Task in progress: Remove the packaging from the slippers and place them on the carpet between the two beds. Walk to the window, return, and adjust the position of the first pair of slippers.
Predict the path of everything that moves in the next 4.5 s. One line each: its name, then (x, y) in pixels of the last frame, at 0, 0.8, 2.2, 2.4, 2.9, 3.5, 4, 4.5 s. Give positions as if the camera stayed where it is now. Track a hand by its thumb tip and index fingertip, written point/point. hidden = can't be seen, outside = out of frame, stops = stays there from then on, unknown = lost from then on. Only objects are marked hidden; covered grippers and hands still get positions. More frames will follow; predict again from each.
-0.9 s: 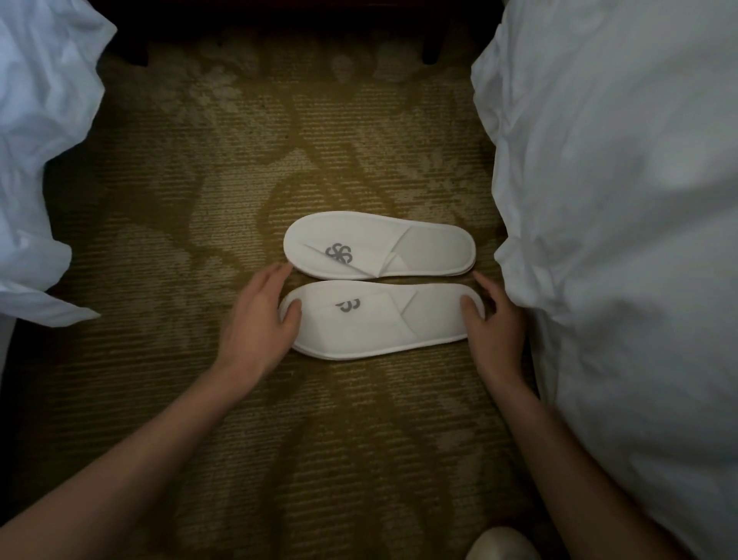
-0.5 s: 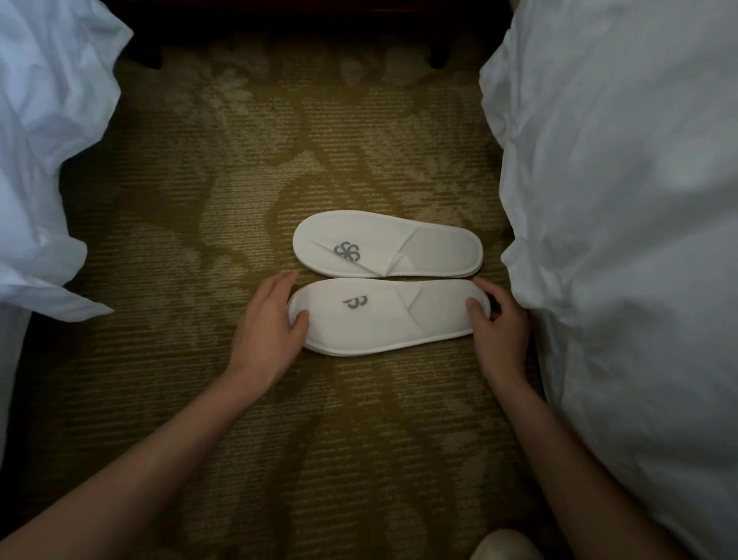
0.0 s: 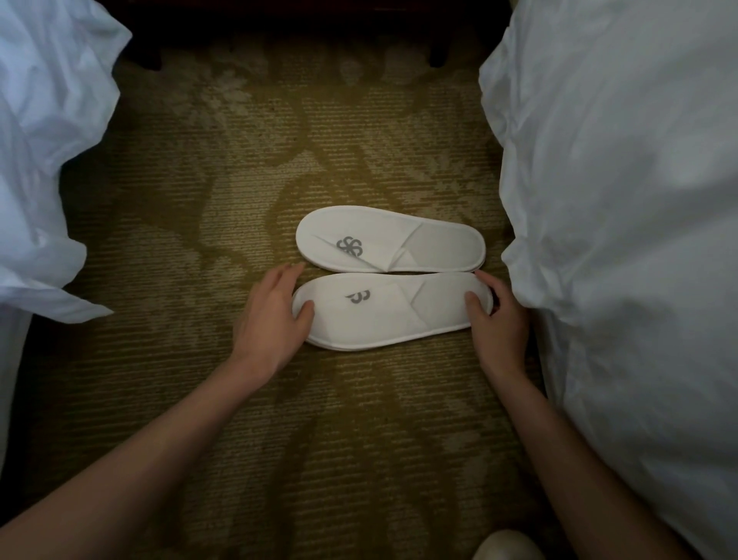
left hand: (310, 299)/(298, 259) (321, 281)/(310, 243) (327, 284)/(314, 247) (341, 274)/(331, 235) unknown
right hand: (467, 294)/(475, 271) (457, 285)/(470, 260) (452, 292)/(467, 264) (452, 289)/(470, 260) unknown

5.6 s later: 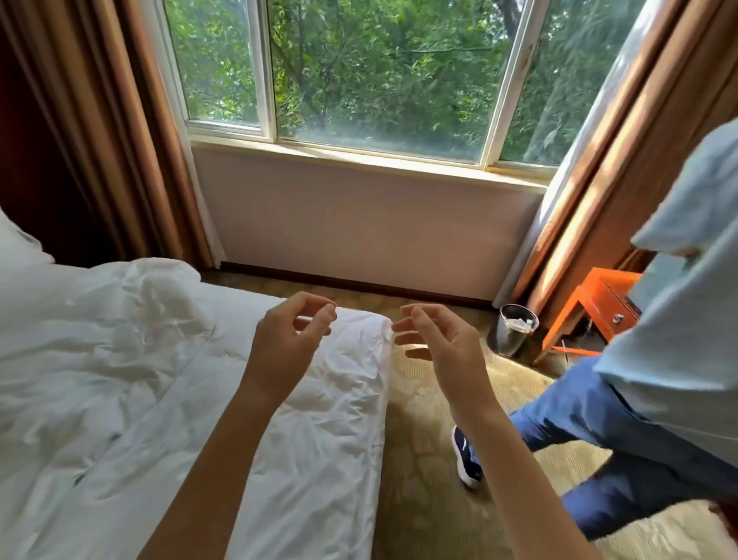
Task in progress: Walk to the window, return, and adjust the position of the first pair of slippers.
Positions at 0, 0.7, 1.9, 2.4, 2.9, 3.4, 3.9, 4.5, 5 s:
left hand: (333, 301)/(334, 301) (368, 224)/(371, 225) (337, 167)/(338, 168) (316, 167)/(319, 165) (253, 170)/(254, 169) (198, 181)/(200, 180) (176, 256)/(177, 257) (169, 332)/(159, 339) (157, 337)/(148, 342)
right hand: (416, 307)/(403, 309) (430, 228)/(421, 230) (362, 161)/(358, 163) (331, 156)/(328, 158) (263, 168)/(262, 173) (204, 178)/(203, 182) (182, 251)/(182, 253) (183, 311)/(176, 310) (182, 313)/(175, 312)

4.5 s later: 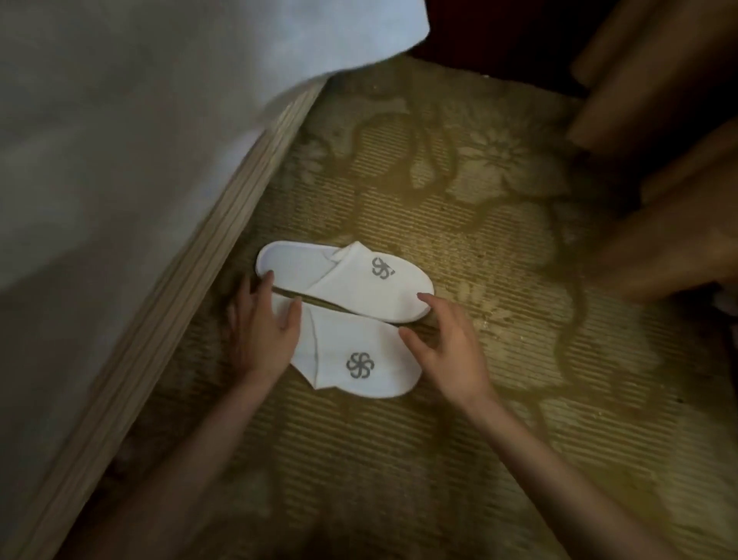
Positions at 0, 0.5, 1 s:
white slipper with gray flower logo: (346, 279) (352, 280) (374, 288)
left hand: (297, 304)/(270, 278) (290, 267)/(276, 246) (282, 276)/(266, 255)
right hand: (402, 328)/(419, 296) (406, 321)/(421, 291) (435, 333)/(452, 306)

